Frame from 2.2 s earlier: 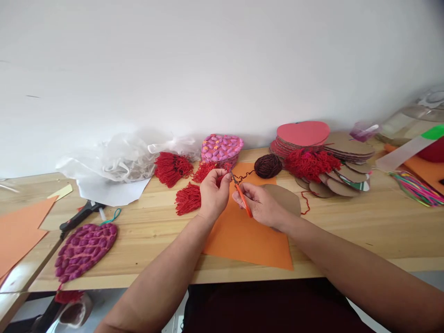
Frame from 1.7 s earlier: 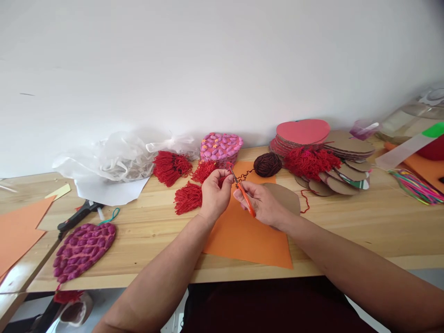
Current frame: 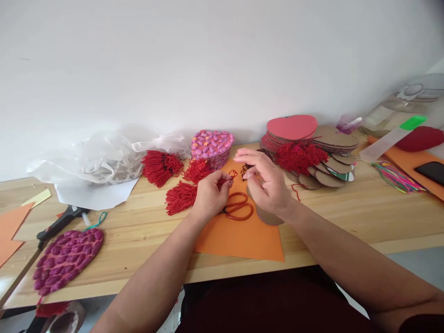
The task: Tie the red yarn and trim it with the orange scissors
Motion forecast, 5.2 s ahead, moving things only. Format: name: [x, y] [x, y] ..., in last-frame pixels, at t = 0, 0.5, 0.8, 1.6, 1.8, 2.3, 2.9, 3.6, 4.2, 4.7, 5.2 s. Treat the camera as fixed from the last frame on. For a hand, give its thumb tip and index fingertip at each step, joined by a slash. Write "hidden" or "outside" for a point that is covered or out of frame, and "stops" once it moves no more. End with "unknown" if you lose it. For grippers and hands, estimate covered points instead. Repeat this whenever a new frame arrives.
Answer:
short red yarn strand: [233, 174] [234, 180] [234, 183] [241, 185] [242, 187] [246, 189] [233, 184] stops
left hand: [230, 181]/[231, 182] [231, 184]/[234, 185] [232, 184]/[234, 185] [238, 186]/[235, 190] [239, 189]/[237, 193] [241, 190]/[238, 195] [232, 180]/[232, 188] [229, 190]/[242, 178] [237, 181]/[232, 184] stops
right hand: [251, 175]/[235, 160] [241, 183]/[231, 170] [235, 178]/[237, 179] [252, 152]/[256, 158] [245, 158]/[252, 167] [249, 156]/[256, 164] [239, 187]/[236, 181] [237, 182]/[239, 184] [238, 188]/[237, 187] [231, 183]/[238, 187] [228, 190]/[234, 185]

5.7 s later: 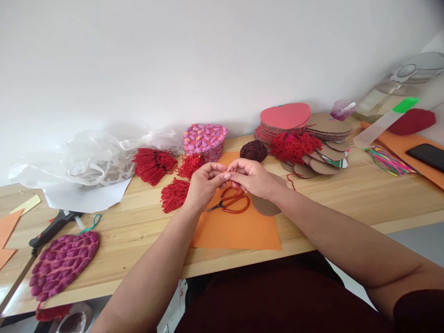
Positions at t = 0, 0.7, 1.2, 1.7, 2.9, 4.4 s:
orange-handled scissors: [231, 202] [231, 202] [231, 202] [231, 202] [231, 202] [228, 191]
short red yarn strand: [228, 178] [235, 179] [226, 170] [222, 173] [221, 175] [213, 164]
left hand: [234, 174]/[225, 170] [239, 188]/[234, 186] [231, 174]/[226, 175] [219, 164]/[215, 168] [217, 164]/[211, 168] [206, 157]/[204, 163]
right hand: [224, 175]/[229, 176] [231, 171]/[233, 172] [226, 173]/[229, 177] [225, 178]/[228, 186] [221, 184]/[221, 190] [221, 180]/[223, 204]

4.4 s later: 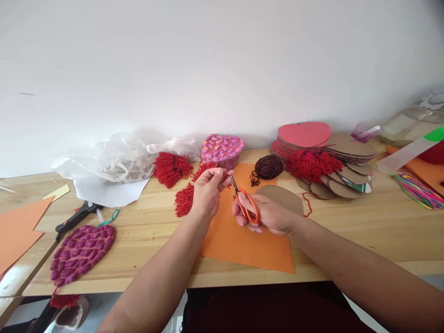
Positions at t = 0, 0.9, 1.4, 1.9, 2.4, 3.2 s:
orange-handled scissors: [244, 203] [246, 199] [245, 200] [246, 198] [249, 198] [241, 216]
short red yarn strand: [230, 175] [236, 177] [233, 180] [235, 178] [230, 179] [236, 183]
left hand: [224, 168]/[221, 173] [234, 174]/[231, 180] [230, 172]/[227, 176] [233, 173]/[230, 177] [228, 171]/[225, 176] [237, 178]/[232, 182]
right hand: [238, 192]/[237, 215] [245, 181]/[240, 209] [243, 184]/[242, 215] [246, 180]/[243, 212] [242, 186]/[246, 210] [238, 193]/[237, 187]

